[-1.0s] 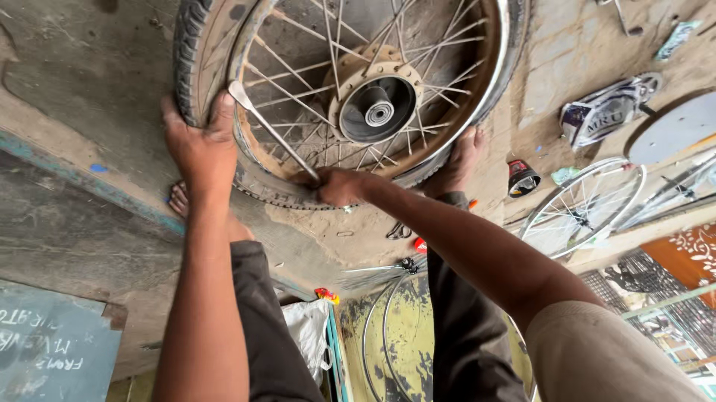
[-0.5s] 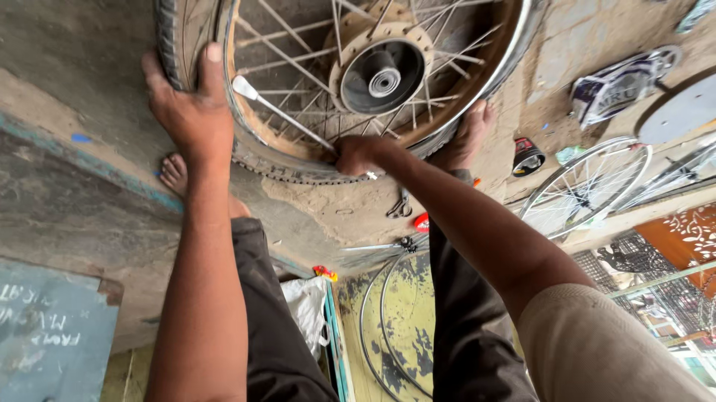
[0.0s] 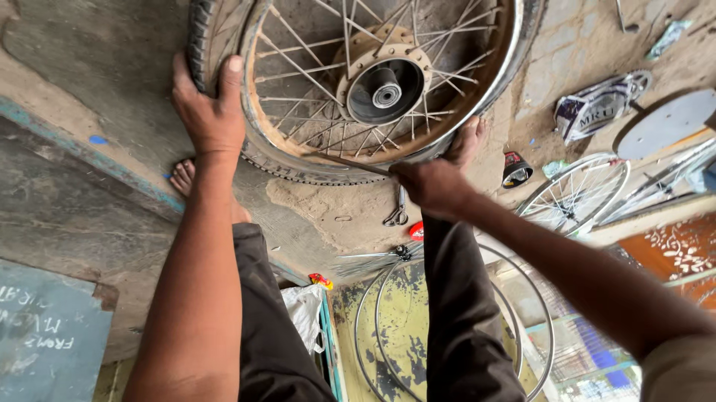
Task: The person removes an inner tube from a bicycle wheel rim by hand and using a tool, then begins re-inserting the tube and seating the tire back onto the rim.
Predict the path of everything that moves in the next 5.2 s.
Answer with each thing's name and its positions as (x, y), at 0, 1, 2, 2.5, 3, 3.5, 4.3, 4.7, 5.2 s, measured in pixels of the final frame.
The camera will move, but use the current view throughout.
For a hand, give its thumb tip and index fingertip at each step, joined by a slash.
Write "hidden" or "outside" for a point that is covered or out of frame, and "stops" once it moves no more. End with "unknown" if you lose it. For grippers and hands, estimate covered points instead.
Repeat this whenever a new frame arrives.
spoked wheel with black tire: (371, 61) (376, 62) (367, 63) (369, 56) (369, 43) (379, 55) (364, 64) (368, 65) (360, 59)
metal tire lever: (360, 166) (300, 203) (393, 62) outside (418, 143) (371, 176) (366, 193) (396, 173) (360, 127)
left hand: (237, 64)/(193, 48) (254, 59)/(208, 38) (267, 66)/(229, 44) (259, 65)/(217, 43) (236, 104)/(230, 99) (243, 112)/(250, 112) (232, 110)/(225, 104) (228, 72)/(215, 79) (230, 82)/(202, 76)
right hand: (391, 182)/(387, 170) (287, 233)/(288, 238) (503, 145)/(465, 114) (582, 39)/(560, 8) (437, 158)/(403, 149) (389, 191)/(379, 199) (379, 205)/(376, 197) (417, 181)/(410, 169) (404, 111)/(403, 117)

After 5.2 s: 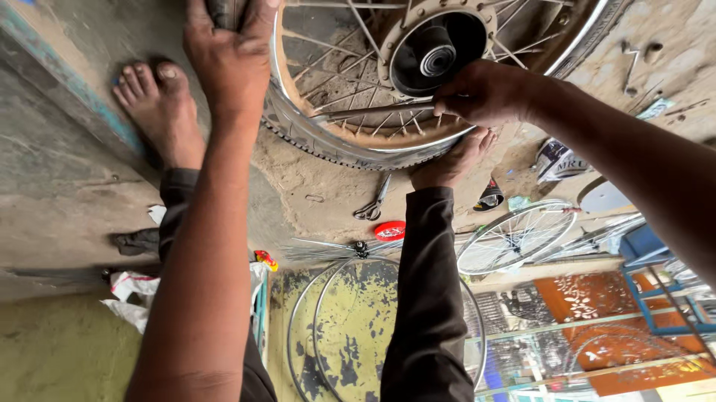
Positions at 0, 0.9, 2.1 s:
metal tire lever: (386, 108) (309, 191) (483, 199)
left hand: (266, 3)/outside (262, 1)/outside (281, 22)/outside
right hand: (441, 105)/(434, 112) (309, 230)/(302, 235) (511, 291)/(517, 246)

